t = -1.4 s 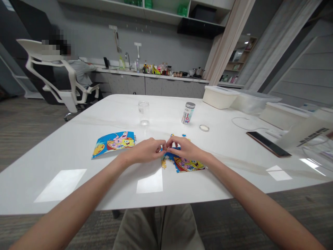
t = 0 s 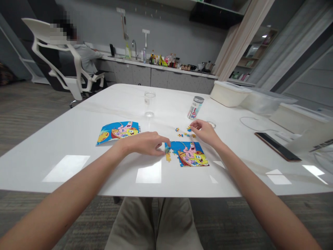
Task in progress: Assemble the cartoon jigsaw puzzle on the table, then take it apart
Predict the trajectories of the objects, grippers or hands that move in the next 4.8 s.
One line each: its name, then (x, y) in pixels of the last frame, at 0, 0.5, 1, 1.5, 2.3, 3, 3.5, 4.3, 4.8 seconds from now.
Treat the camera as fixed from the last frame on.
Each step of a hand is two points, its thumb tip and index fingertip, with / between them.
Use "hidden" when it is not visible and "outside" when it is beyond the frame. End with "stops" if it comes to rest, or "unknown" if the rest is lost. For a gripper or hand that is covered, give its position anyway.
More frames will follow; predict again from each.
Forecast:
yellow and blue puzzle piece: (190, 126) (198, 130) hidden hidden hidden hidden hidden hidden hidden
light blue puzzle piece: (186, 134) (186, 134) (185, 134) (184, 134) (185, 135) (179, 142) (178, 141) (188, 132) (188, 133)
left hand: (163, 153)/(168, 149) (168, 150)/(165, 143) (166, 150)/(164, 144) (165, 153)/(168, 159) (164, 153)/(167, 157) (163, 150)/(168, 148) (162, 149)/(165, 147) (160, 145)/(162, 143) (160, 146)/(162, 144)
right hand: (192, 129)/(190, 128) (199, 130)/(198, 129) (186, 136)/(184, 135) (189, 137)/(183, 135) (189, 135)/(185, 136) (180, 141)/(179, 141) (181, 140)/(180, 141) (189, 130)/(186, 129) (177, 131)/(178, 129)

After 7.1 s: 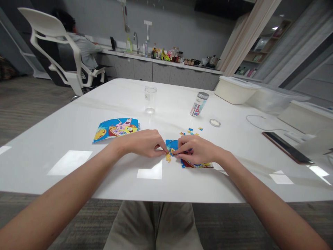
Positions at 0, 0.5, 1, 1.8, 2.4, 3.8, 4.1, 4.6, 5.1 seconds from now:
dark multicolored puzzle piece: (172, 151) (172, 152) (172, 151) (173, 152) (175, 151) (200, 130) hidden hidden hidden
left hand: (163, 152)/(169, 157) (162, 152)/(168, 157) (162, 151)/(168, 158) (163, 151)/(170, 158) (162, 152)/(169, 158) (162, 146)/(166, 150) stops
right hand: (178, 157)/(173, 159) (177, 156)/(173, 158) (175, 154)/(173, 151) (176, 155)/(174, 153) (178, 154)/(177, 150) (200, 130)/(200, 130) (202, 130)/(200, 130) (196, 134)/(195, 132) (191, 128)/(187, 129)

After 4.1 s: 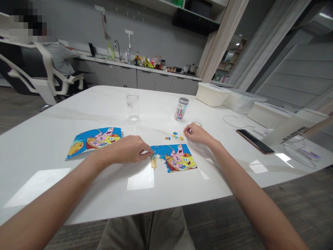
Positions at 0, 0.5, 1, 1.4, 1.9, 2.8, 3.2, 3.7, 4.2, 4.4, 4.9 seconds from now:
light blue puzzle piece: (176, 137) (176, 137) (176, 137) (176, 137) (175, 137) (160, 155) (159, 153) (159, 151) (158, 151) (159, 152) (157, 155)
left hand: (148, 154)/(152, 157) (148, 154)/(151, 157) (148, 154)/(151, 157) (148, 154)/(150, 158) (149, 154)/(150, 158) (148, 159)/(154, 164) (149, 159)/(151, 165) (148, 159)/(154, 165) (148, 159)/(155, 164) stops
right hand: (186, 134)/(184, 133) (181, 138)/(179, 136) (175, 133)/(172, 133) (178, 134)/(174, 132) (176, 137)/(177, 137) (160, 154)/(160, 155) (159, 153)/(156, 152) (160, 151)/(160, 152) (159, 151)/(158, 152) (159, 152)/(159, 152) (160, 154)/(158, 156)

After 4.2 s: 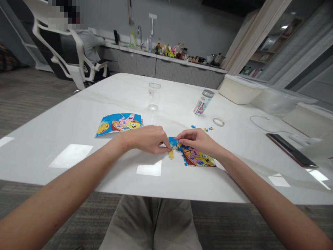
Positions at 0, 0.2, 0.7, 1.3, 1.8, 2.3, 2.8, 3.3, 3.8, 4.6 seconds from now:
light blue puzzle piece: (176, 142) (177, 143) (174, 146) (176, 149) stops
left hand: (166, 149)/(171, 154) (166, 149)/(172, 154) (167, 150)/(172, 154) (167, 149)/(170, 155) (167, 150)/(173, 154) (167, 149)/(173, 155) (167, 149)/(171, 154) (166, 149)/(172, 153) (162, 140)/(163, 138) (161, 139)/(164, 137)
right hand: (178, 143)/(175, 143) (177, 143)/(176, 143) (177, 145)/(174, 147) (182, 153)/(178, 155) (181, 154)/(174, 157) (183, 153)/(177, 157) (183, 148)/(179, 150) (185, 140)/(179, 143) (204, 126)/(203, 125) (204, 132)/(204, 131)

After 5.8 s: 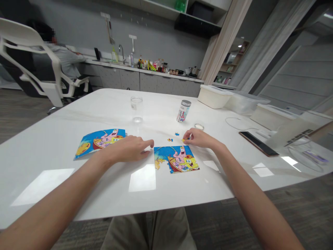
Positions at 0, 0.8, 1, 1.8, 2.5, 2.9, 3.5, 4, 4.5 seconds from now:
yellow puzzle piece: (184, 140) (180, 140) (177, 142) (164, 158) (165, 161) (165, 162) (163, 162) stops
left hand: (147, 150)/(149, 148) (147, 150)/(148, 148) (146, 150)/(148, 149) (151, 159)/(159, 161) (152, 161)/(159, 161) (151, 161)/(158, 161) (151, 162)/(158, 165) stops
right hand: (185, 142)/(184, 141) (181, 142)/(177, 139) (177, 143)/(176, 142) (167, 158)/(165, 158) (167, 161)/(165, 160) (167, 162)/(167, 162) (166, 164)/(162, 164) (165, 165)/(162, 168) (165, 168)/(159, 169)

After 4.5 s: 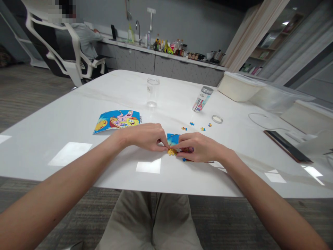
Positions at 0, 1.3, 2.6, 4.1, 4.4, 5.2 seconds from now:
red, yellow and blue puzzle piece: (184, 128) (184, 128) (184, 128) (180, 126) (174, 124) (175, 124)
left hand: (165, 148)/(171, 153) (164, 149)/(170, 154) (165, 149)/(170, 153) (166, 133)/(161, 132) (169, 123)/(165, 124) (169, 125)/(169, 128)
right hand: (178, 155)/(171, 155) (180, 149)/(180, 154) (180, 154)/(187, 161) (182, 129)/(180, 127) (175, 129)/(173, 128) (179, 125)/(178, 125)

